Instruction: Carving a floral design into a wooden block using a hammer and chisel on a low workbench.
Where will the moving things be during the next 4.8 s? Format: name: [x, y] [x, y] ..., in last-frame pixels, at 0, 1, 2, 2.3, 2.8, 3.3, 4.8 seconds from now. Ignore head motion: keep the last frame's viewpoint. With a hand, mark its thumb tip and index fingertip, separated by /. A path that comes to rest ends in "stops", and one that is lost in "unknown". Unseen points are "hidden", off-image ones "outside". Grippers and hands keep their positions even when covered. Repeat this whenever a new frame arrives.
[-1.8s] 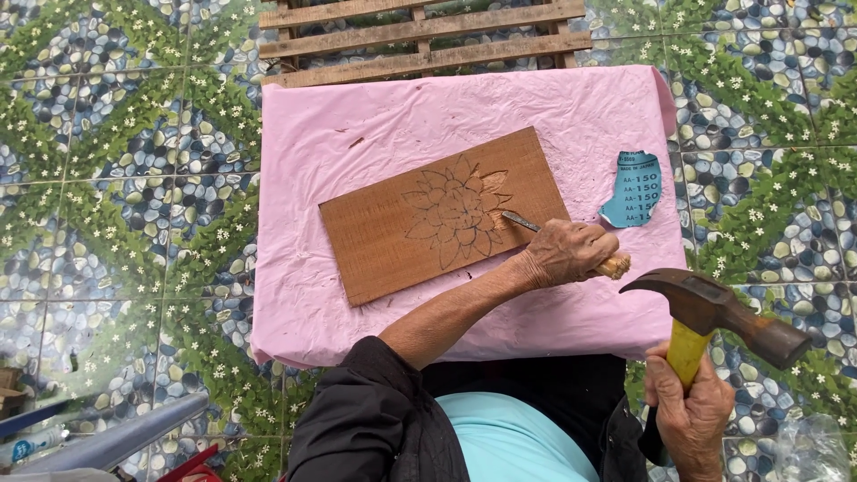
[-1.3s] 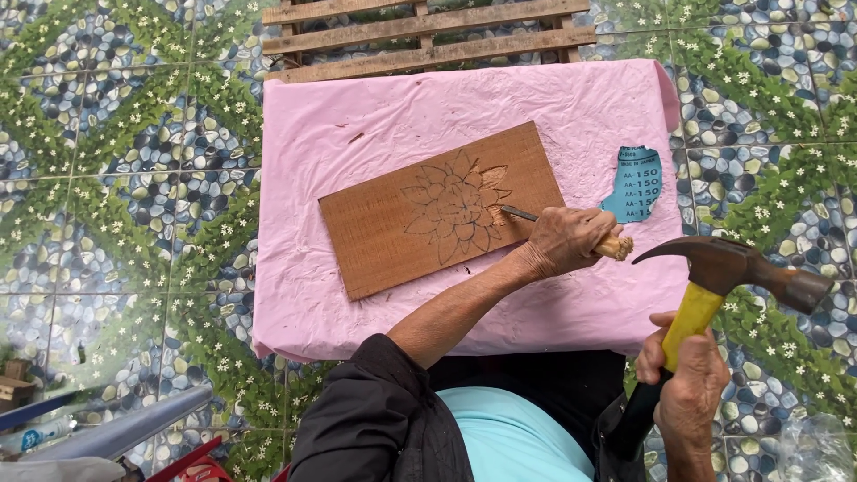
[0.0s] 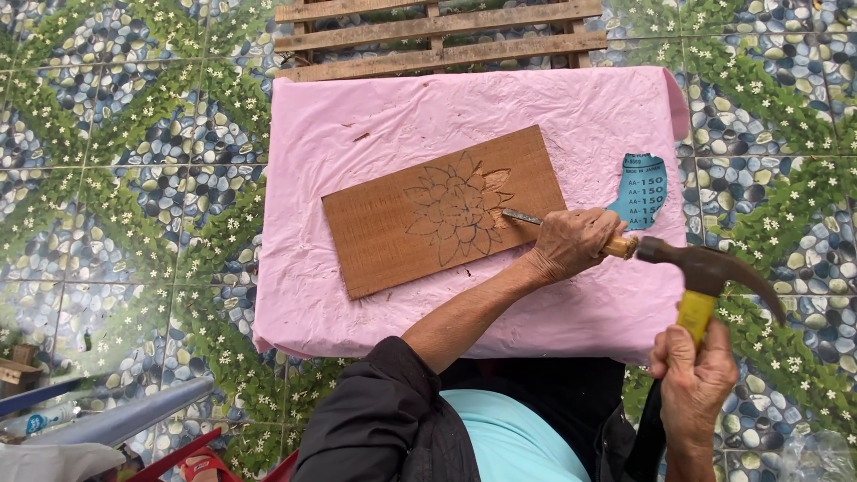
claw hammer with yellow and black handle: [694, 316] [703, 305] [674, 281] [694, 284] [710, 287] [715, 277] [689, 244]
wooden-handled chisel: [572, 233] [568, 226] [556, 216] [558, 213] [557, 215] [559, 210] [550, 198]
left hand: [623, 223]/[603, 229] [617, 218]/[597, 221] [609, 197]/[589, 205] [612, 219]/[591, 205] [612, 223]/[596, 206] [606, 210]/[590, 201] [605, 206]/[576, 189]
right hand: [676, 325]/[678, 316] [679, 314]/[680, 303] [666, 291]/[661, 279] [677, 293]/[674, 284] [693, 297]/[689, 286] [688, 286]/[686, 279] [678, 257]/[670, 250]

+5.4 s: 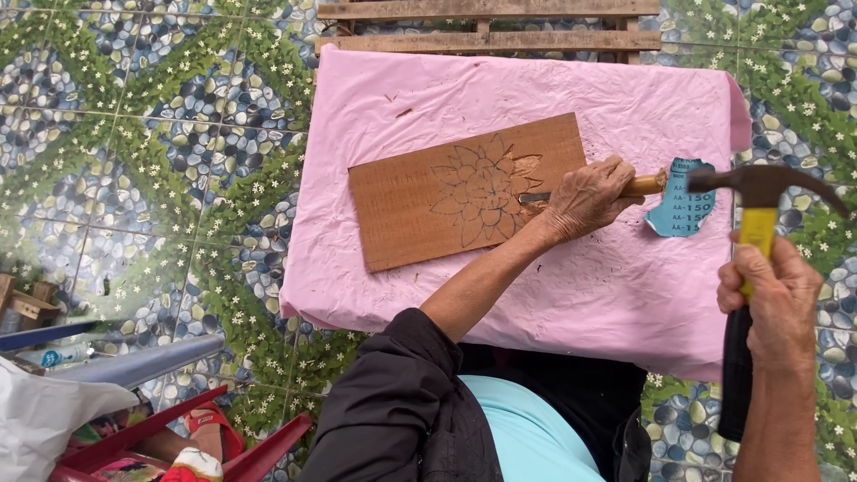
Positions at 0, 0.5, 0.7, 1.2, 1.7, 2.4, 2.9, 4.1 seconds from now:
claw hammer with yellow and black handle: [757, 234] [761, 218] [743, 214] [744, 190] [750, 176] [734, 197] [739, 191] [768, 186]
wooden-handled chisel: [595, 190] [590, 188] [588, 186] [586, 178] stops
left hand: [644, 198]/[620, 181] [637, 193]/[618, 179] [637, 192]/[616, 175] [631, 175]/[612, 165] [625, 162]/[608, 156] [627, 189]/[604, 178] [626, 182]/[606, 167] [620, 178]/[601, 165]
right hand: [741, 245]/[730, 240] [744, 231]/[733, 225] [736, 229]/[723, 219] [736, 202]/[726, 196] [731, 190]/[721, 182] [727, 207]/[718, 199] [725, 204]/[716, 197] [742, 198]/[736, 190]

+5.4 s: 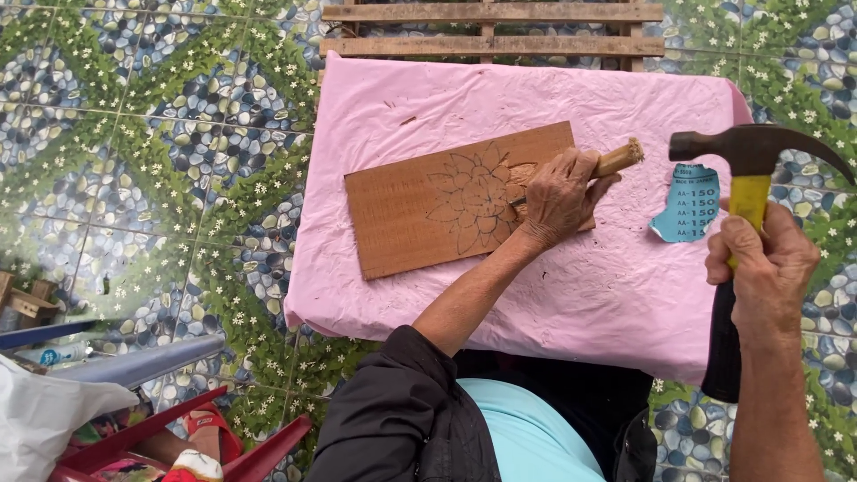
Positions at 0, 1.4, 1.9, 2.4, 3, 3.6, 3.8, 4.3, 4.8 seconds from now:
claw hammer with yellow and black handle: [747, 204] [739, 197] [763, 215] [752, 219] [718, 222] [764, 216] [732, 219] [714, 221] [743, 211]
left hand: [617, 175]/[598, 163] [622, 190]/[608, 179] [619, 188]/[607, 173] [618, 190]/[605, 175] [615, 189]/[599, 178] [606, 194]/[594, 180] [605, 193]/[593, 181] [601, 191]/[590, 183] [601, 191]/[583, 185]
right hand: [729, 213]/[721, 207] [720, 212]/[713, 204] [736, 228]/[731, 220] [733, 233]/[724, 224] [702, 233]/[693, 229] [732, 229]/[724, 221] [719, 232]/[708, 226] [716, 229]/[708, 221] [717, 224]/[713, 218]

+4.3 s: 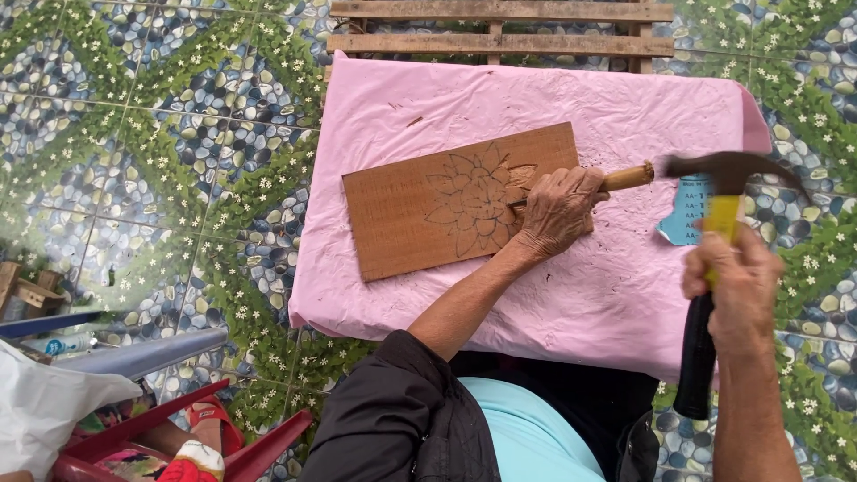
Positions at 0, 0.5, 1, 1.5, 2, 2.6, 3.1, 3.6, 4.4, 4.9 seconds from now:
claw hammer with yellow and black handle: [720, 221] [751, 211] [751, 240] [708, 309] [694, 305] [649, 304] [645, 304] [646, 305] [644, 302] [699, 82]
wooden-handled chisel: [584, 187] [578, 187] [592, 204] [478, 204] [479, 230] [478, 207] [481, 146] [497, 154] [502, 157] [505, 156]
left hand: [607, 190]/[596, 182] [606, 190]/[589, 184] [615, 206]/[600, 196] [490, 204]/[503, 190] [489, 238]/[506, 202] [488, 211]/[486, 212] [480, 138]/[497, 134] [489, 142]/[513, 149] [498, 147]/[517, 160] [494, 148]/[524, 160]
right hand: [723, 229]/[715, 221] [724, 224]/[720, 219] [733, 252]/[723, 247] [709, 327]/[694, 314] [690, 317]/[672, 312] [647, 318]/[632, 315] [638, 318]/[636, 326] [638, 318]/[636, 327] [638, 315]/[632, 317] [691, 102]/[677, 121]

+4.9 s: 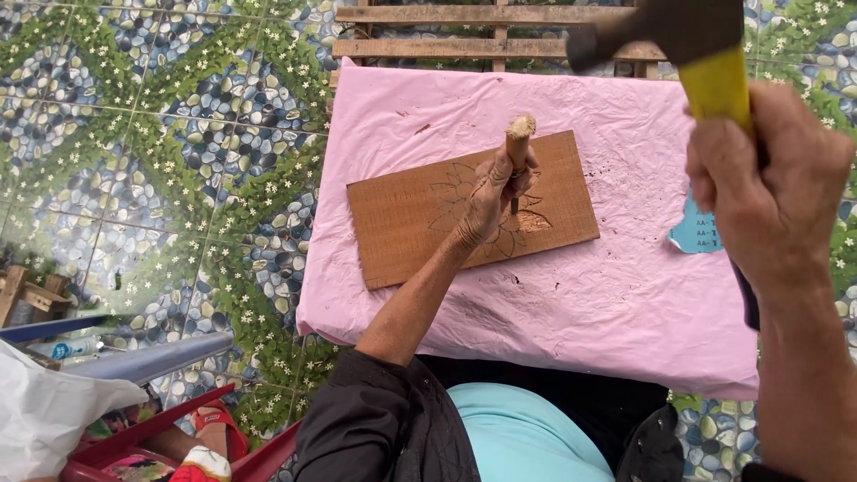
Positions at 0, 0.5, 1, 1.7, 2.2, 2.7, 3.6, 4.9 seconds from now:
claw hammer with yellow and black handle: [716, 94] [694, 119] [710, 222] [695, 231] [688, 230] [681, 207] [589, 123] [662, 307]
wooden-handled chisel: [517, 163] [476, 160] [467, 168] [470, 158] [487, 157] [502, 161] [499, 159] [502, 247]
left hand: [506, 156]/[535, 168] [455, 144]/[482, 148] [438, 150]/[465, 152] [458, 142]/[469, 147] [494, 145]/[487, 146] [518, 154]/[512, 142] [522, 158]/[518, 157] [521, 230]/[521, 221]
right hand: [709, 114]/[694, 133] [684, 145]/[671, 158] [705, 238]/[686, 240] [692, 247]/[672, 248] [686, 247]/[665, 246] [677, 221]/[663, 225] [595, 147]/[621, 145] [654, 322]/[649, 322]

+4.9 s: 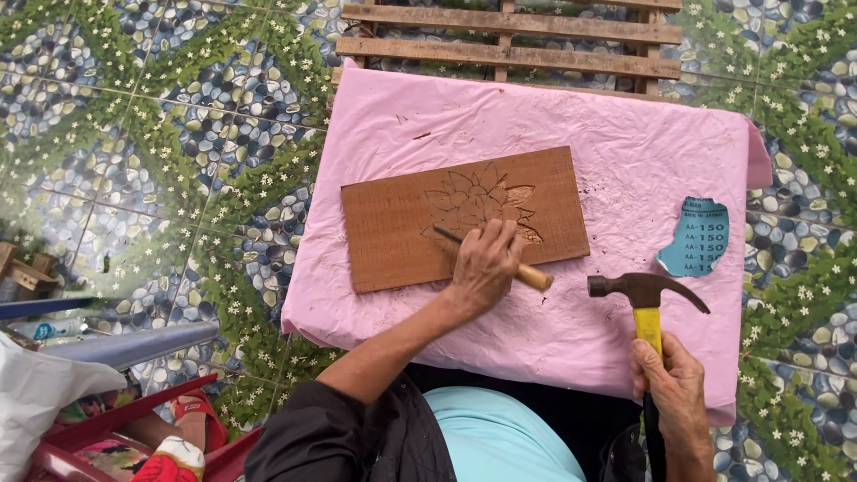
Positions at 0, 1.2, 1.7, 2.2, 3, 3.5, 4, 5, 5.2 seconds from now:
claw hammer with yellow and black handle: [647, 328] [653, 330] [651, 329] [652, 327] [651, 328] [652, 329] [652, 329] [701, 290] [611, 265]
wooden-handled chisel: [493, 258] [496, 175] [501, 174] [478, 165] [495, 176] [507, 191] [510, 196] [518, 214] [514, 216]
left hand: [512, 242]/[513, 233] [505, 171]/[517, 165] [516, 167]/[516, 155] [466, 139]/[481, 130] [488, 160]/[509, 149] [516, 185]/[524, 169] [523, 194]/[525, 174] [541, 229]/[535, 202] [541, 228]/[536, 201]
right hand: [638, 343]/[633, 341] [642, 343]/[635, 342] [640, 341]/[634, 340] [641, 341]/[635, 339] [641, 341]/[634, 339] [640, 341]/[634, 339] [640, 340]/[634, 337] [665, 304]/[697, 262] [607, 277]/[633, 259]

